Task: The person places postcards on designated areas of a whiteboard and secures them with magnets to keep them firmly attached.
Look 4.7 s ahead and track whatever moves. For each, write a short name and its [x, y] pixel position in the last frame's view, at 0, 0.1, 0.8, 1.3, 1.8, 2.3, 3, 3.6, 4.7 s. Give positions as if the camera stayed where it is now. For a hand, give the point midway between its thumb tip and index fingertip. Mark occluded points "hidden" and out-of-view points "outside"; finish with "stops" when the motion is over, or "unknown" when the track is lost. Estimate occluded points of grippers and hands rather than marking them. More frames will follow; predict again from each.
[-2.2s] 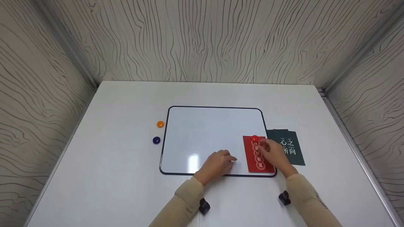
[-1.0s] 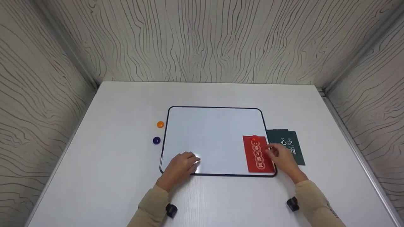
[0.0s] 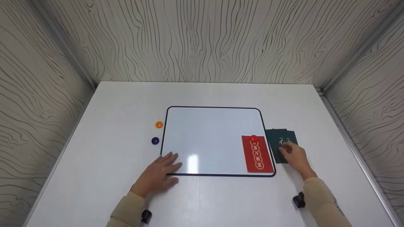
right hand: [286, 153] [287, 152] [294, 154] [299, 155] [300, 154] [300, 155] [300, 155] [301, 152] [306, 151]

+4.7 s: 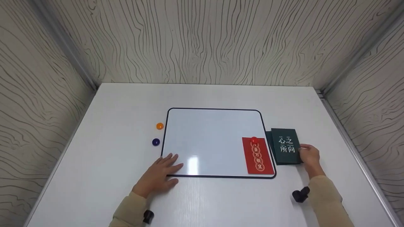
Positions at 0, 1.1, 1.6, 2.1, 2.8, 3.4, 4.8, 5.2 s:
dark green postcard with four large white characters: [286, 146] [274, 145] [264, 144] [255, 146] [248, 146] [243, 147] [234, 153] [232, 154]
right hand: [306, 153] [292, 151] [283, 150] [273, 152] [267, 152] [260, 153] [250, 161] [248, 161]

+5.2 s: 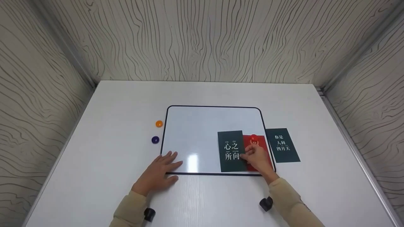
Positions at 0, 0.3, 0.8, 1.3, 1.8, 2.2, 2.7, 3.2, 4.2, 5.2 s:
left hand: [184, 174] [185, 174] [185, 174] [185, 174] [185, 174] [185, 174] [184, 174] [185, 174] [184, 168] [180, 159]
right hand: [248, 159] [248, 160] [247, 161] [247, 161] [246, 162] [247, 162] [247, 162] [244, 167] [238, 171] [235, 173]

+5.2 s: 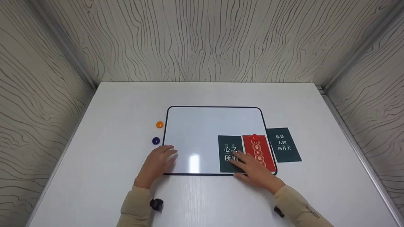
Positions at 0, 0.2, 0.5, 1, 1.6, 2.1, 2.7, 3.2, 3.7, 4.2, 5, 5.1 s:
left hand: [181, 160] [180, 159] [178, 156] [173, 154] [168, 151] [164, 149] [161, 147] stops

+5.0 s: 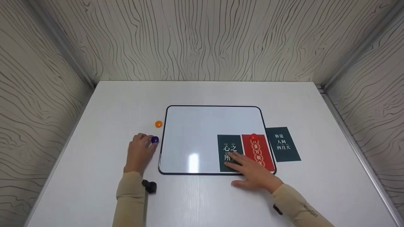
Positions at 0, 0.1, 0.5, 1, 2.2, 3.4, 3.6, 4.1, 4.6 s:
round dark blue magnet: [155, 139] [155, 139] [154, 138] [155, 137] [163, 134] [179, 135] [181, 136] [185, 136] [189, 134]
left hand: [161, 145] [161, 145] [160, 144] [161, 144] [168, 140] [183, 142] [186, 142] [189, 142] [194, 140]

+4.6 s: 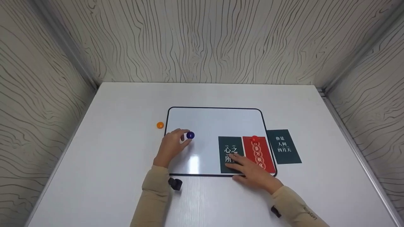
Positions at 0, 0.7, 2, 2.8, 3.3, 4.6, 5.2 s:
round dark blue magnet: [190, 135] [198, 134] [208, 134] [214, 135] [218, 136] [224, 136] [227, 135]
left hand: [195, 141] [203, 140] [213, 140] [219, 141] [222, 141] [229, 141] [232, 141]

